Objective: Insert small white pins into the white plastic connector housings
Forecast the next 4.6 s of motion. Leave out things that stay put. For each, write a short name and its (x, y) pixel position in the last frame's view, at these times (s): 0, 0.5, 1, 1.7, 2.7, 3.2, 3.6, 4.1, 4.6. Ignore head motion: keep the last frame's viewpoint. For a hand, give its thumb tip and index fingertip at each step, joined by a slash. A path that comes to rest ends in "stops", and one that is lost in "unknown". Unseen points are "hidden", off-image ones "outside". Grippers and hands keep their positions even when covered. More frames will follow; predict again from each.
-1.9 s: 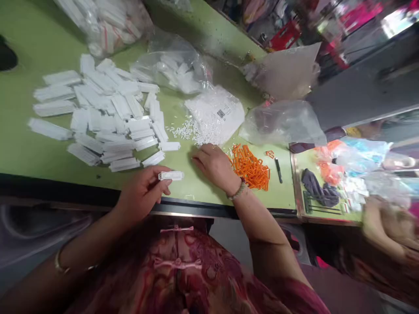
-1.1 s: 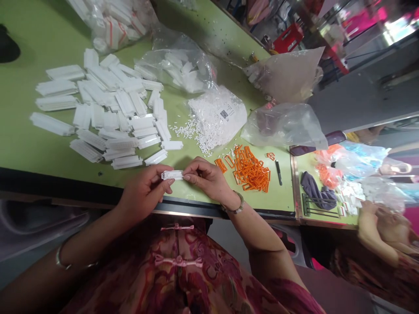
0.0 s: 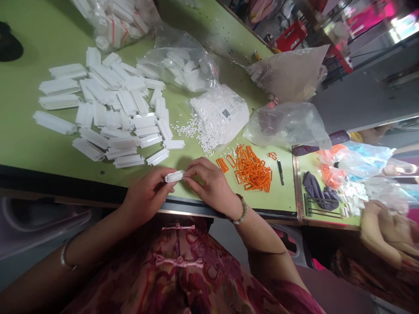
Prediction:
white plastic connector housing: hidden hidden hidden hidden hidden hidden hidden (166, 133) (186, 165)
right hand: (183, 176)/(184, 182) (182, 182)/(181, 180) (181, 182)/(181, 180) (188, 175)/(185, 174) (183, 174)/(181, 177) (183, 175)/(181, 178) (183, 174)/(181, 178) (214, 150)/(211, 152) (196, 158)/(193, 163)

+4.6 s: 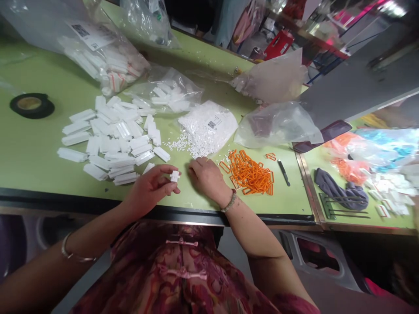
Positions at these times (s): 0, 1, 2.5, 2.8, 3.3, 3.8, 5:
white plastic connector housing: (175, 176) (169, 177) (173, 180) (173, 181) (167, 184) (165, 185) (169, 189)
left hand: (180, 185)/(177, 175) (174, 183)/(170, 173) (178, 184)/(174, 182) (178, 185)/(174, 182) (172, 186)/(171, 184) (172, 187)/(168, 184) (171, 192)/(170, 188)
right hand: (191, 169)/(189, 174) (182, 175)/(184, 175) (179, 177)/(180, 176) (178, 178)/(178, 175) (202, 162)/(199, 162) (189, 175)/(190, 176) (203, 166)/(201, 168)

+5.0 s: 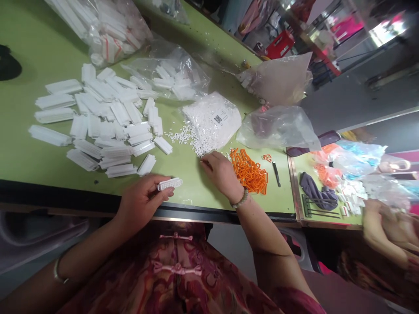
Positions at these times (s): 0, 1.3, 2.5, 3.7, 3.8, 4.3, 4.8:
small white pin: hidden hidden hidden (202, 166) (192, 176) hidden hidden
right hand: (204, 161)/(202, 164) (177, 184)/(178, 186) (181, 180)/(182, 182) (202, 167)/(201, 171) (195, 176)/(195, 180) (177, 183)/(179, 188) (176, 184)/(179, 190)

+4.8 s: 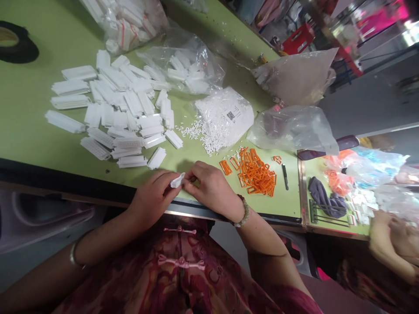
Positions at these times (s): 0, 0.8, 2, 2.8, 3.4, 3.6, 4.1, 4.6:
left hand: (176, 182)/(179, 180) (180, 185)/(177, 178) (180, 184)/(177, 178) (177, 183)/(174, 176) (176, 182)/(173, 174) (177, 181)/(177, 175) stops
right hand: (184, 179)/(187, 185) (179, 176)/(180, 178) (179, 177)/(176, 169) (172, 181)/(173, 171) (179, 177)/(174, 170) (215, 157)/(211, 157) (206, 161)/(204, 164) (185, 180)/(187, 186)

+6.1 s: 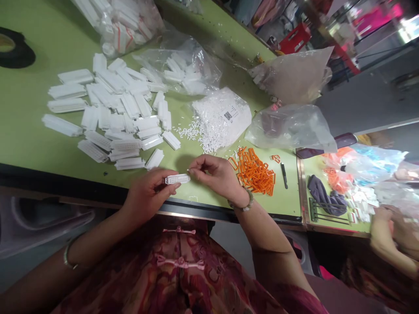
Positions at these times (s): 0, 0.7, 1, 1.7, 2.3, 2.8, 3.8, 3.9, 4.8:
left hand: (179, 183)/(177, 178) (175, 186)/(176, 185) (179, 187)/(180, 185) (177, 184)/(178, 182) (178, 187)/(177, 181) (179, 188)/(178, 181) (180, 186)/(179, 181) (180, 186)/(178, 181) (178, 187)/(177, 187)
right hand: (188, 170)/(188, 172) (175, 182)/(179, 185) (190, 172)/(190, 171) (182, 178)/(184, 181) (183, 187)/(173, 184) (188, 186)/(175, 178) (201, 171)/(202, 172) (191, 178)/(193, 179) (174, 183)/(177, 182)

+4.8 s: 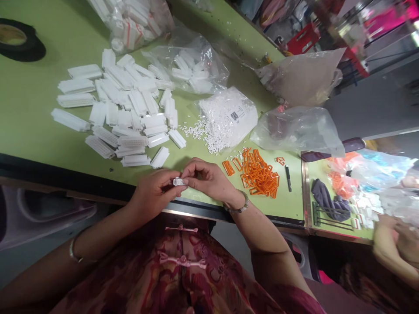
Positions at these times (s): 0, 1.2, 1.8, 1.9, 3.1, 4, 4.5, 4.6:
left hand: (183, 186)/(181, 185) (180, 185)/(180, 178) (177, 186)/(172, 193) (177, 186)/(171, 193) (178, 186)/(174, 194) (184, 182)/(185, 179) stops
right hand: (179, 181)/(181, 181) (185, 180)/(187, 183) (181, 183)/(184, 184) (181, 184)/(184, 184) (179, 186)/(182, 183) (215, 153)/(208, 155) (194, 163)/(192, 169) (194, 163)/(192, 169)

